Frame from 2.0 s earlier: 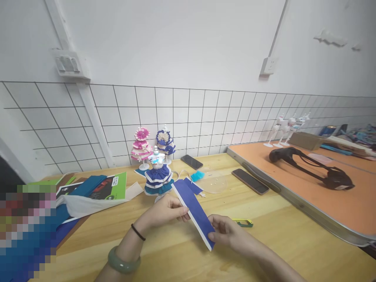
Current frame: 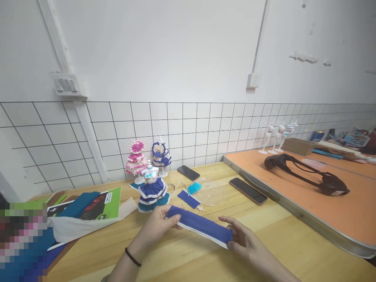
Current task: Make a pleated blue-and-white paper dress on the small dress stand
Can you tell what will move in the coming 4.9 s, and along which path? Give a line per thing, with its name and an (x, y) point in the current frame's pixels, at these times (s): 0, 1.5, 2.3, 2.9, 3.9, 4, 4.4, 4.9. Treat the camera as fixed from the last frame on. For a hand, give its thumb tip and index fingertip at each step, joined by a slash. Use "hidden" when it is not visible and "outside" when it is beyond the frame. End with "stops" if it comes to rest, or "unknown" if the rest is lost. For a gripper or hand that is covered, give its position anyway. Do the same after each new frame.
blue paper strip with white edge: (199, 226) (190, 238) (159, 234) (167, 225) (177, 210) (179, 210) (180, 217) (176, 222)
left hand: (184, 216)/(186, 212) (176, 216)/(178, 222) (149, 198)/(153, 187) (173, 212)/(177, 206) (160, 212)/(159, 219) (159, 212)/(156, 220) (165, 211)/(162, 219) (162, 203)/(163, 213)
right hand: (228, 244)/(217, 219) (187, 228)/(187, 230) (169, 245)/(168, 236) (178, 211)/(177, 205) (205, 185)/(207, 190) (207, 187)/(209, 188) (204, 195)/(203, 185) (176, 213)/(176, 220)

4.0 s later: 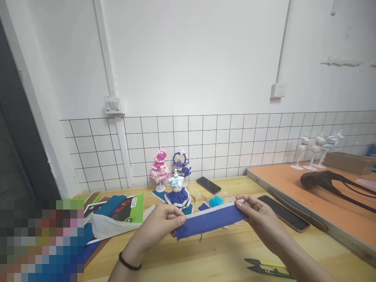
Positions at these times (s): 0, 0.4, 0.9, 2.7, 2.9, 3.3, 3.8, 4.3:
blue paper strip with white edge: (210, 219) (210, 227) (207, 231) hidden hidden hidden (252, 256) (252, 256)
small dress stand with tiered blue, white and teal skirt: (177, 197) (177, 197) (177, 197) (178, 202) (177, 202) (180, 225) (210, 241) (216, 236)
left hand: (189, 219)/(185, 227) (194, 219)/(191, 227) (191, 210)/(192, 221) (172, 178)/(169, 171) (169, 178)/(156, 169) (179, 180)/(168, 169) (214, 200)/(204, 187) (217, 208)/(212, 196)
right hand: (236, 200)/(237, 201) (232, 208)/(230, 197) (204, 222)/(205, 230) (208, 264)/(204, 270) (206, 256)/(196, 253) (207, 202)/(201, 197) (217, 193)/(214, 209) (218, 189)/(220, 206)

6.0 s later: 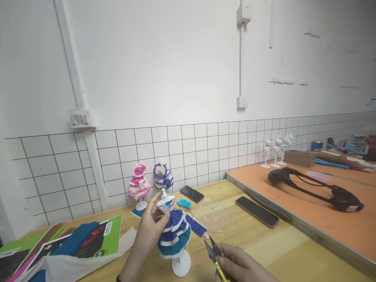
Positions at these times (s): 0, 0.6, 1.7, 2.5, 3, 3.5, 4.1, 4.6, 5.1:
small dress stand with tiered blue, white and teal skirt: (173, 230) (175, 226) (178, 227) (177, 231) (175, 230) (170, 236) (172, 245) (173, 245) (175, 243)
yellow-green thread snips with black blades: (216, 259) (189, 232) (187, 236) (188, 215) (191, 214) (184, 236) (184, 222) (187, 224) (189, 222)
left hand: (172, 209)/(161, 193) (175, 216)/(164, 193) (176, 216)/(172, 201) (177, 215)/(176, 202) (174, 210)/(170, 197) (169, 207)/(168, 204) (173, 213)/(173, 211) (174, 211)/(173, 211) (175, 210)/(175, 212)
right hand: (213, 252)/(213, 265) (186, 236)/(184, 230) (192, 244)/(179, 232) (179, 217)/(181, 222) (181, 217)/(184, 216) (178, 213)/(179, 231) (183, 208)/(180, 226) (184, 207)/(182, 223) (185, 206)/(181, 223)

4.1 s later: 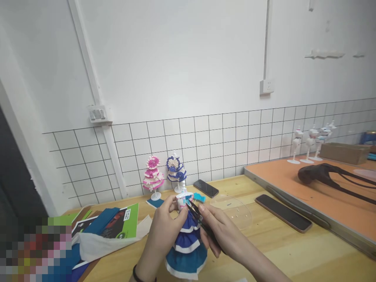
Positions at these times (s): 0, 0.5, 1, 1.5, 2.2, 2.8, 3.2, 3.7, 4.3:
small dress stand with tiered blue, white and teal skirt: (186, 239) (188, 239) (190, 238) (192, 239) (195, 238) (189, 240) (194, 239) stops
yellow-green thread snips with black blades: (201, 220) (204, 222) (206, 221) (208, 222) (210, 219) (203, 215) (205, 215) (208, 215) (209, 217)
left hand: (187, 207)/(187, 204) (188, 205)/(187, 204) (189, 205)/(189, 206) (190, 206)/(190, 208) (192, 206)/(191, 209) (191, 209)/(191, 208) (194, 207)/(193, 202) (194, 208)/(195, 205) (191, 208)/(190, 210)
right hand: (198, 204)/(195, 221) (199, 202)/(197, 218) (200, 201)/(196, 218) (201, 199)/(200, 219) (202, 198)/(199, 214) (202, 203)/(205, 222) (203, 200)/(204, 218) (203, 197)/(204, 216) (201, 198)/(202, 213)

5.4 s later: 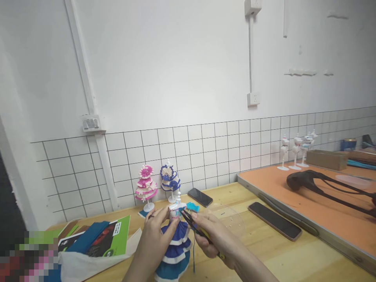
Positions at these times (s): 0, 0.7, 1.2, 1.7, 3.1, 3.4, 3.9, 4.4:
small dress stand with tiered blue, white and teal skirt: (176, 244) (179, 244) (171, 237) (172, 235) (179, 249) (177, 246) (175, 247) (173, 243)
yellow-green thread snips with black blades: (197, 228) (195, 226) (199, 227) hidden outside stops
left hand: (177, 216)/(179, 219) (177, 217)/(174, 197) (167, 209)/(159, 192) (171, 212)/(166, 196) (175, 216)/(180, 211) (175, 215)/(178, 212) (173, 216)/(175, 204) (175, 214)/(176, 200)
right hand: (190, 209)/(191, 224) (190, 211)/(191, 227) (194, 225)/(200, 234) unknown

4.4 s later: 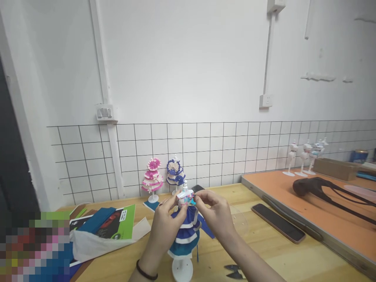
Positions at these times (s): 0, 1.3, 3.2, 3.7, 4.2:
small dress stand with tiered blue, white and teal skirt: (184, 230) (185, 225) (175, 216) (176, 216) (178, 219)
left hand: (186, 204)/(187, 192) (182, 202)/(184, 192) (174, 195)/(160, 179) stops
right hand: (196, 196)/(192, 200) (199, 197)/(196, 202) (237, 202)/(236, 198) (238, 205)/(237, 201) (228, 188)/(227, 185)

